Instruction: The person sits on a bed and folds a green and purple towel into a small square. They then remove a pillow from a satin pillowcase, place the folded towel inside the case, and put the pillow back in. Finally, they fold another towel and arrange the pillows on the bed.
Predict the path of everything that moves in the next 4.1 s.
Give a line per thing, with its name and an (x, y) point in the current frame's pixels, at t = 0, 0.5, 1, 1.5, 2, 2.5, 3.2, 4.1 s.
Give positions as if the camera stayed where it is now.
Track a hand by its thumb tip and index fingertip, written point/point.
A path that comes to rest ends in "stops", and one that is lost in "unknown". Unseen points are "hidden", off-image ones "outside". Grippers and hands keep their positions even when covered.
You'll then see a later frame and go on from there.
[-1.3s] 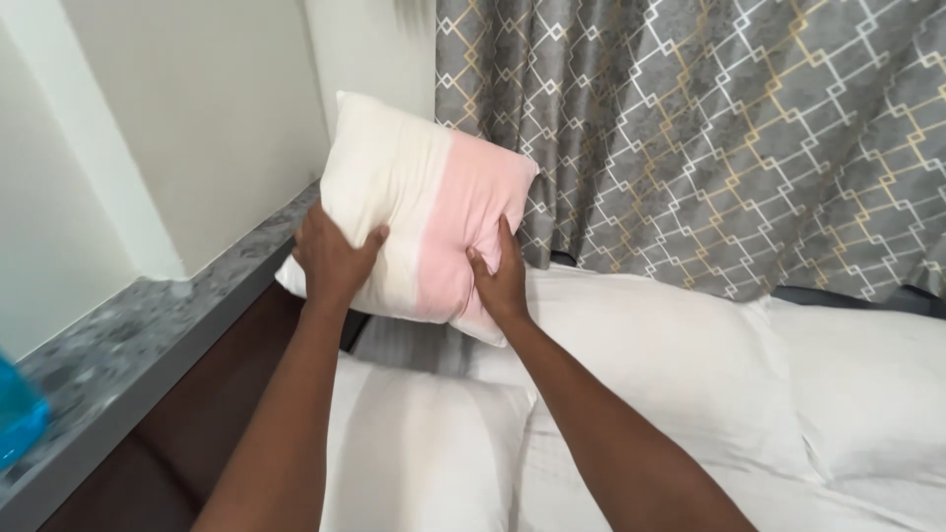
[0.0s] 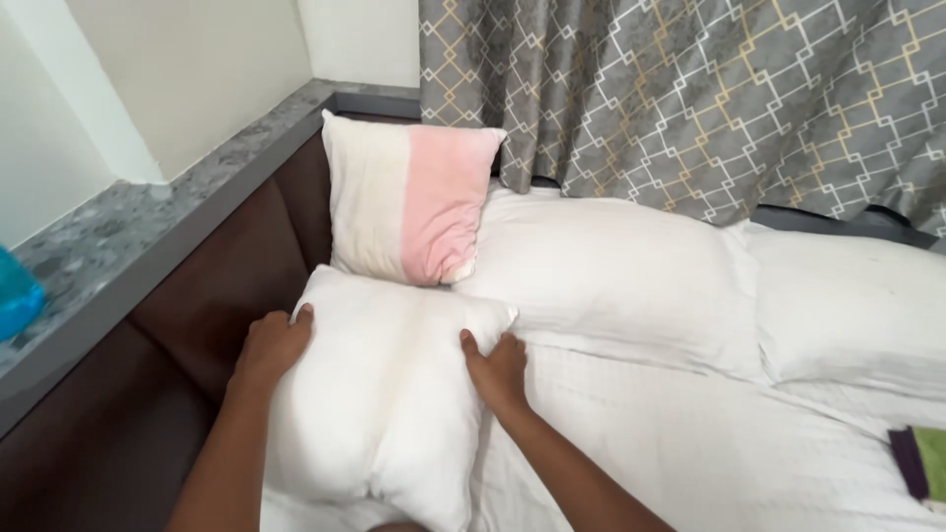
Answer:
white square cushion: (384, 392) (395, 374) (411, 217) (403, 227) (400, 236) stops
white striped pillow: (613, 278) (613, 278) (613, 278) (613, 278) (613, 278) (613, 278) (632, 264) (685, 347)
left hand: (307, 307)/(292, 328) (318, 318)/(290, 337) (370, 216)/(365, 180) (377, 222)/(371, 186) (472, 259)/(467, 211) (581, 318)/(585, 251) (573, 320)/(586, 252) (527, 280)/(509, 289)
right hand: (463, 336)/(504, 331) (446, 360)/(465, 344) (459, 223)/(502, 192) (452, 239)/(488, 211) (586, 256)/(609, 240) (717, 295)/(730, 320) (702, 318)/(718, 296) (824, 457)/(815, 388)

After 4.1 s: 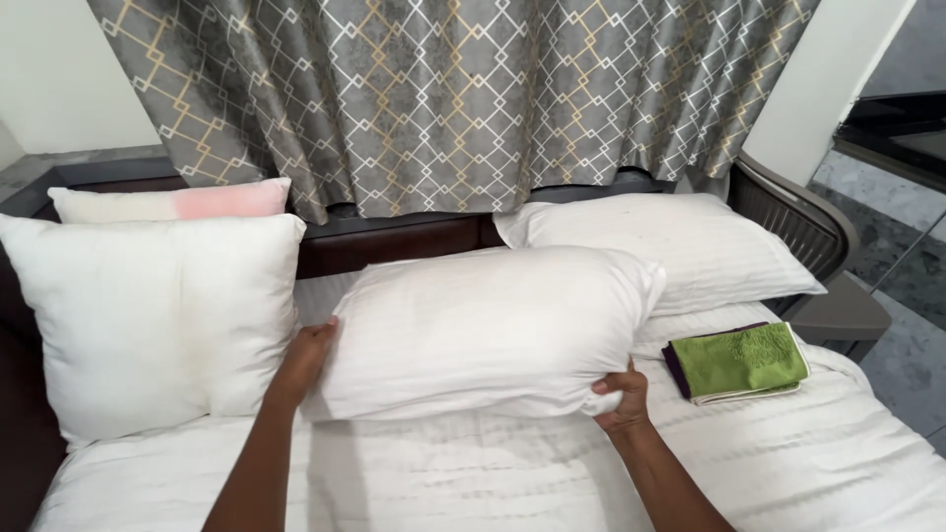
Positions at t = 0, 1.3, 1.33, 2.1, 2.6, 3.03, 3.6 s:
white striped pillow: (480, 332) (464, 410) (463, 410) (443, 410) (435, 409) (440, 411) (441, 400)
left hand: (334, 318)/(329, 331) (320, 415)/(310, 413) (315, 415)/(309, 412) (277, 410)/(267, 425) (281, 416)/(252, 430) (390, 403)/(393, 377) (413, 405)/(422, 376)
right hand: (601, 386)/(588, 330) (603, 381)/(608, 364) (603, 380)/(607, 363) (584, 389)/(585, 375) (570, 381)/(573, 361) (581, 374)/(605, 351) (599, 356)/(604, 351)

